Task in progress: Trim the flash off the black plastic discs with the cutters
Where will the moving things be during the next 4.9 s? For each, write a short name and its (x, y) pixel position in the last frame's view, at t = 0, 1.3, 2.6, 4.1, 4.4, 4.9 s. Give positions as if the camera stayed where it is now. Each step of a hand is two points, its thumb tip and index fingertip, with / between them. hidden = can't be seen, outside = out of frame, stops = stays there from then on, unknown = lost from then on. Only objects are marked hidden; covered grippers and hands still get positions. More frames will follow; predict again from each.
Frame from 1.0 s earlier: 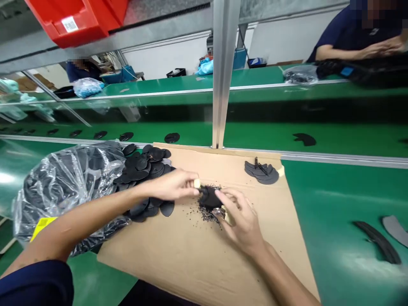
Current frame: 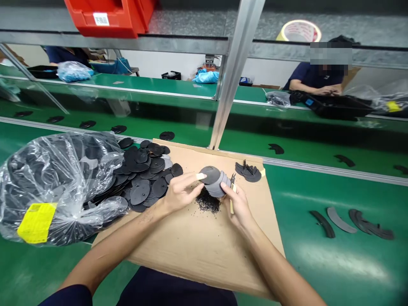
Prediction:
yellow-handled cutters: (232, 190) (224, 197) (219, 206) (213, 204) (213, 205) (212, 201)
curved black plastic part: (219, 187) (210, 197) (205, 200) (202, 203) stops
black plastic disc: (209, 175) (206, 194) (203, 201) (200, 205) stops
left hand: (203, 183)/(207, 177) (204, 190)/(204, 191) (205, 199)/(207, 194) (208, 207)/(205, 199) (209, 209)/(205, 200) (207, 200)/(205, 200)
right hand: (220, 181)/(217, 180) (209, 192)/(211, 195) (210, 202)/(205, 199) (211, 201)/(205, 196) (212, 201)/(206, 196) (216, 197)/(211, 195)

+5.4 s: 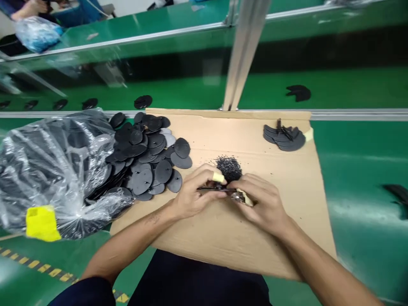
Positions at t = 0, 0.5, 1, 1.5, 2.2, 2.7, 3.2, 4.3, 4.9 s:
yellow-handled cutters: (240, 197) (237, 209) (247, 186) (242, 188) (243, 191) (239, 185) (262, 186) (238, 193) (274, 166)
curved black plastic part: (218, 189) (224, 189) (224, 186) (226, 193) (225, 196) (230, 194) (229, 178) (190, 105) (179, 103)
black plastic disc: (215, 190) (221, 191) (223, 189) (226, 197) (225, 199) (230, 197) (228, 179) (190, 105) (179, 103)
left hand: (229, 193)/(227, 182) (217, 180)/(224, 179) (207, 183)/(230, 179) (213, 186)/(236, 183) (214, 188)/(237, 188) (218, 191)/(233, 187) (225, 181)/(217, 185) (198, 99)/(194, 98) (246, 200)/(246, 175)
right hand: (232, 190)/(227, 189) (233, 192)/(228, 194) (250, 180)/(239, 177) (245, 181)/(237, 177) (250, 180)/(239, 175) (252, 176)/(242, 177) (238, 181)/(241, 178) (247, 187)/(238, 185) (263, 161)/(262, 162)

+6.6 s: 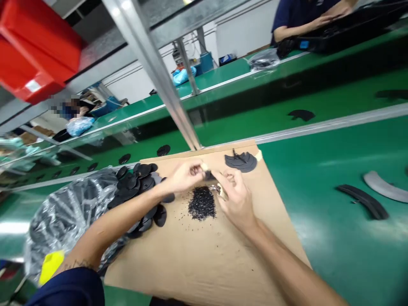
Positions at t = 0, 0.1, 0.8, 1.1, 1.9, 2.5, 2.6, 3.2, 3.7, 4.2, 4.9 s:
yellow-handled cutters: (219, 190) (211, 202) (215, 183) (206, 197) (199, 205) (198, 207) (197, 208) (195, 211) (197, 212) stops
curved black plastic part: (208, 175) (198, 200) (196, 188) (188, 200) (179, 204) (176, 204) (175, 205) (173, 208) (174, 208) (174, 212) (174, 208)
black plastic disc: hidden hidden (175, 181) (189, 201) (182, 205) (180, 207) (180, 207) (177, 209) (179, 210) (178, 214) (178, 211)
left hand: (203, 170)/(203, 172) (196, 194)/(196, 198) (173, 178)/(174, 171) (183, 193)/(186, 190) (180, 200)/(183, 197) (183, 207)/(183, 199) (183, 209)/(183, 199) (179, 208)/(181, 199) (180, 210)/(183, 198) (179, 212)/(182, 206) (181, 211)/(183, 203)
right hand: (220, 188)/(210, 174) (210, 197)/(200, 197) (197, 180)/(208, 184) (189, 195)/(196, 195) (183, 203)/(188, 203) (188, 204)/(184, 204) (188, 205)/(184, 205) (190, 207)/(183, 207) stops

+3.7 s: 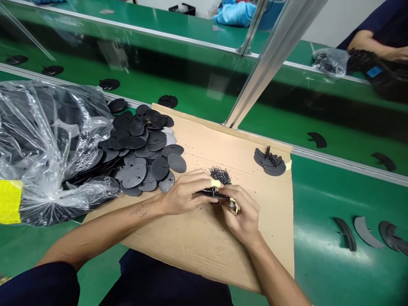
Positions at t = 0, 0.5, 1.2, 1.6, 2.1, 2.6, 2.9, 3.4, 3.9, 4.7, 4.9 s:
yellow-handled cutters: (233, 206) (229, 207) (229, 207) (231, 206) (241, 203) (235, 204) (235, 206) (234, 213) (242, 203) (234, 210) (237, 207)
curved black plastic part: (214, 195) (211, 198) (212, 194) (214, 194) (215, 193) (213, 205) (211, 203) (209, 206) (215, 194) (215, 198) (216, 197)
black plastic disc: (212, 195) (208, 198) (210, 194) (211, 195) (213, 193) (211, 207) (209, 204) (207, 207) (213, 196) (214, 200) (215, 200)
left hand: (219, 199)/(223, 185) (217, 199)/(220, 193) (219, 200)/(221, 190) (218, 197)/(220, 192) (208, 183)/(224, 187) (218, 198)/(214, 199) (218, 197)/(215, 198) (217, 202)/(214, 204) (217, 197)/(218, 193) stops
right hand: (223, 195)/(217, 193) (226, 195)/(213, 191) (223, 195)/(213, 193) (224, 196)/(216, 192) (224, 192)/(223, 193) (218, 198)/(219, 201) (219, 196)/(218, 197) (219, 201)/(215, 202) (224, 194)/(222, 187) (214, 202)/(222, 209) (218, 200)/(224, 199)

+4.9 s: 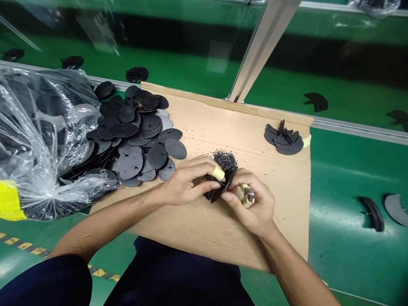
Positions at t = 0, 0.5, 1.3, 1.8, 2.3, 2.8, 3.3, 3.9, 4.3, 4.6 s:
yellow-handled cutters: (247, 196) (247, 191) (249, 194) (246, 179) (235, 183) (233, 184) (231, 175) (229, 197) (256, 176) (234, 181)
curved black plastic part: (221, 185) (215, 195) (219, 183) (216, 174) (215, 181) (215, 182) (223, 180) (225, 178) (224, 173) (226, 184)
black plastic disc: (219, 188) (213, 198) (217, 185) (213, 173) (212, 182) (212, 183) (221, 183) (222, 179) (223, 176) (226, 188)
left hand: (224, 186)/(223, 182) (224, 191)/(223, 189) (214, 175)/(228, 177) (218, 176)/(224, 165) (219, 184)/(227, 177) (220, 186)/(227, 182) (213, 176)/(220, 174) (217, 173)/(221, 170) (210, 169)/(219, 165) (215, 181)/(224, 177)
right hand: (223, 188)/(230, 187) (224, 190)/(227, 187) (226, 183)/(229, 186) (233, 178)/(236, 164) (233, 180)/(227, 175) (238, 183)/(232, 187) (244, 176)/(237, 179) (240, 181)/(226, 185) (248, 169)/(244, 160) (240, 178)/(229, 168)

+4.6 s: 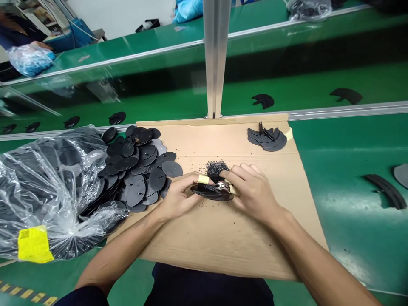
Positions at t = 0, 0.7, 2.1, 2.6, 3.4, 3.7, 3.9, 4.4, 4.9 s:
yellow-handled cutters: (225, 186) (225, 190) (235, 177) (242, 178) (236, 184) (236, 182) (239, 181) (259, 182) (265, 168)
curved black plastic part: (212, 190) (212, 191) (178, 133) (171, 111) (164, 111) stops
black plastic disc: (212, 193) (212, 195) (178, 133) (171, 111) (164, 111) stops
curved black plastic part: (263, 100) (263, 100) (263, 100) (263, 100) (263, 100) (255, 91) (263, 92) (236, 177) (235, 168)
left hand: (206, 189)/(212, 184) (213, 194)/(213, 186) (168, 130)/(169, 134) (171, 107)/(169, 106) (230, 124)/(224, 130) (243, 97)/(246, 95) (245, 94)/(253, 94) (222, 173)/(223, 179) (150, 130)/(145, 124)
right hand: (229, 182)/(217, 176) (235, 183)/(224, 186) (226, 175)/(228, 166) (240, 173)/(236, 166) (247, 176)/(230, 170) (249, 173)/(227, 171) (252, 173)/(233, 167) (244, 174)/(243, 158) (240, 164)/(250, 168)

